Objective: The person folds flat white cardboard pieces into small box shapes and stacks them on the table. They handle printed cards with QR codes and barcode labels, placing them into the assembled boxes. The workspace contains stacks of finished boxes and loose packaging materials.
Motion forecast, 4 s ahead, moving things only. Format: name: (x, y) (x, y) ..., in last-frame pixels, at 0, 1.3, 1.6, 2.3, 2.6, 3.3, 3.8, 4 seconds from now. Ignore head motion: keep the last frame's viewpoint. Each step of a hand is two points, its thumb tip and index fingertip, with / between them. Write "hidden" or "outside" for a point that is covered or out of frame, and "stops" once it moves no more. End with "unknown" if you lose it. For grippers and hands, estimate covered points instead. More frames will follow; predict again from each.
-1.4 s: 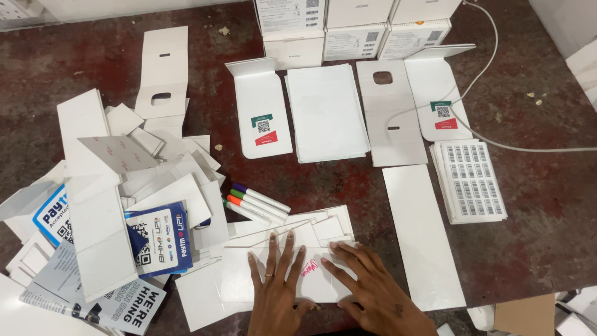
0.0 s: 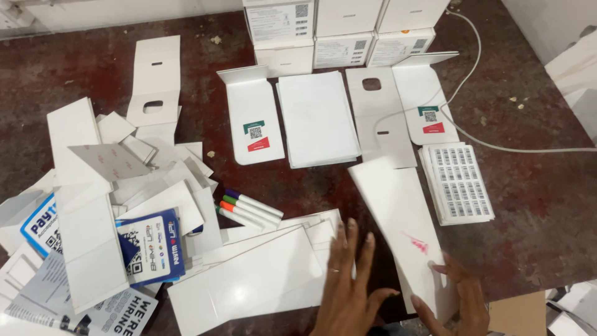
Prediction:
plain white cardboard strip: (247, 281) (247, 281) (247, 281) (257, 288) (281, 273) (410, 242) stops
left hand: (395, 293)/(367, 236) (401, 294)/(399, 261) (342, 301)/(324, 252) (290, 304)/(268, 257) (306, 302)/(292, 261) (405, 300)/(381, 250) (408, 313)/(389, 260) (409, 311)/(390, 258)
right hand: (416, 297)/(439, 271) (404, 288)/(423, 257) (350, 286)/(353, 247) (298, 306)/(286, 253) (321, 313)/(317, 247) (410, 294)/(443, 271) (409, 307)/(430, 280) (408, 304)/(431, 277)

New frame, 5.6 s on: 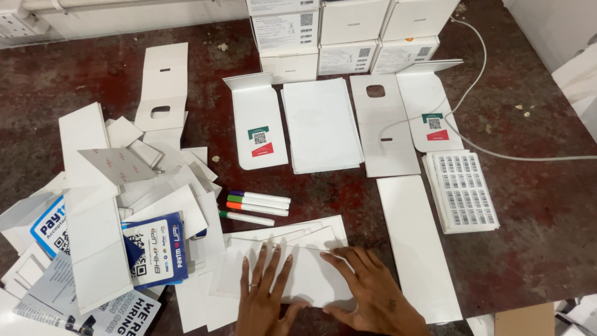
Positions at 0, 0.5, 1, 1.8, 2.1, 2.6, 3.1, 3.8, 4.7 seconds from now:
white cardboard strip with small dot: (291, 273) (294, 263) (301, 274) (292, 289) (352, 246) (416, 249) (415, 247) (416, 246) (412, 251)
plain white cardboard strip: hidden hidden hidden (266, 231) (270, 247) (277, 244) stops
left hand: (309, 303)/(287, 258) (297, 290)/(294, 268) (278, 291)/(242, 277) (298, 289)/(272, 279) (276, 271)/(217, 262) (407, 310)/(391, 268) (416, 326)/(392, 266) (410, 319)/(400, 269) (283, 295)/(252, 268)
right hand: (324, 312)/(326, 252) (321, 305)/(324, 254) (337, 318)/(339, 271) (352, 311)/(342, 287) (381, 299)/(385, 265) (418, 292)/(440, 275) (418, 292)/(436, 271) (419, 289)/(435, 266) (311, 286)/(314, 254)

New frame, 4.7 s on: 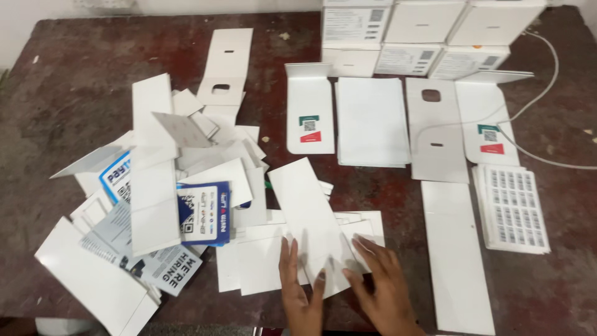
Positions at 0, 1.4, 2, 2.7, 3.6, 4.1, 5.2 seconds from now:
plain white cardboard strip: (314, 227) (341, 229) (461, 245) (454, 256) (459, 260) (459, 260) hidden
plain white cardboard strip: (275, 263) (275, 263) (275, 263) (275, 263) (275, 263) (306, 268) (462, 257)
left hand: (321, 275)/(295, 244) (329, 253)/(320, 224) (446, 295)/(435, 246) outside/(444, 277) (405, 322)/(397, 265) (321, 296)/(302, 238) (449, 333)/(434, 279)
right hand: (349, 272)/(356, 242) (349, 263)/(353, 237) (463, 288)/(477, 266) (454, 286)/(463, 265) (425, 271)/(432, 246) (345, 279)/(347, 236) (478, 306)/(493, 293)

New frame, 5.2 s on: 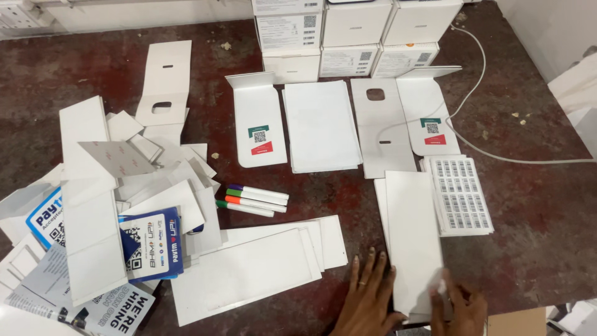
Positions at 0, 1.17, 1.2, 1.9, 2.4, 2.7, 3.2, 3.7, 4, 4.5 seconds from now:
short white cardboard piece: (254, 267) (254, 267) (254, 267) (271, 268) (281, 271) (284, 269) (294, 261) (304, 258) (385, 242) (417, 253)
left hand: (410, 320)/(392, 269) (416, 334)/(399, 293) (416, 334)/(399, 293) (284, 292)/(262, 240) (303, 295)/(292, 246) (303, 301)/(299, 246) (304, 290)/(296, 237) (318, 283)/(296, 239) (372, 301)/(340, 247) (417, 328)/(395, 268)
right hand: (435, 287)/(446, 271) (433, 289)/(440, 267) (431, 287)/(438, 266) (285, 290)/(281, 240) (315, 293)/(299, 244) (318, 293)/(304, 247) (316, 295)/(313, 246) (332, 275)/(325, 248) (425, 279)/(426, 252) (439, 283)/(451, 265)

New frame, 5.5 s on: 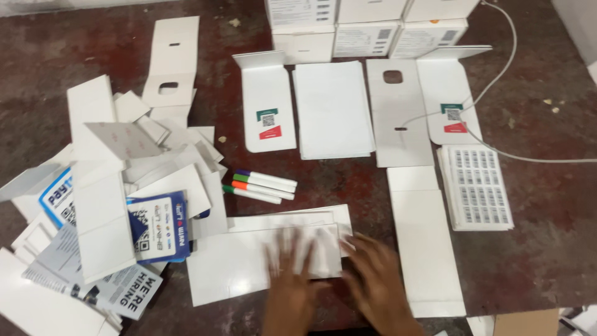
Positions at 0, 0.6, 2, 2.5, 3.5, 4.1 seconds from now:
plain white cardboard strip: (261, 264) (264, 269) (434, 239) (425, 241) (413, 251) (413, 251)
left hand: (334, 281)/(312, 234) (281, 290)/(265, 235) (420, 318)/(408, 260) (422, 319)/(401, 264) (290, 287)/(262, 239) (280, 294)/(251, 240)
right hand: (342, 272)/(344, 239) (302, 288)/(295, 245) (457, 284)/(468, 264) (442, 287)/(450, 266) (310, 282)/(312, 238) (294, 295)/(298, 243)

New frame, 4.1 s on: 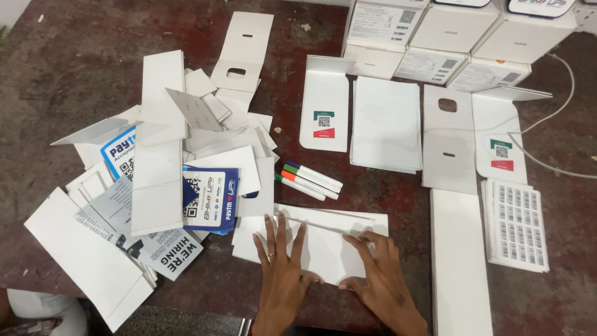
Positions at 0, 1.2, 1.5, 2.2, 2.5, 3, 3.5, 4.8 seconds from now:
plain white cardboard strip: (308, 250) (466, 263) (457, 265) (456, 261) hidden hidden hidden hidden
stack of white cardboard strips: hidden hidden hidden (460, 261) (466, 259) (487, 285) (497, 300) (502, 314)
left hand: (321, 279)/(304, 221) outside/(438, 278) outside/(433, 280) outside/(432, 280) (437, 314)/(424, 267) (404, 273)/(391, 231) (451, 274)/(440, 249) (436, 266)/(429, 271)
right hand: (337, 282)/(348, 233) (494, 309)/(506, 302) (476, 306)/(492, 293) (472, 267)/(483, 285) (483, 283)/(498, 282) (498, 298)/(504, 283) (493, 315)/(499, 296) (556, 325)/(566, 326)

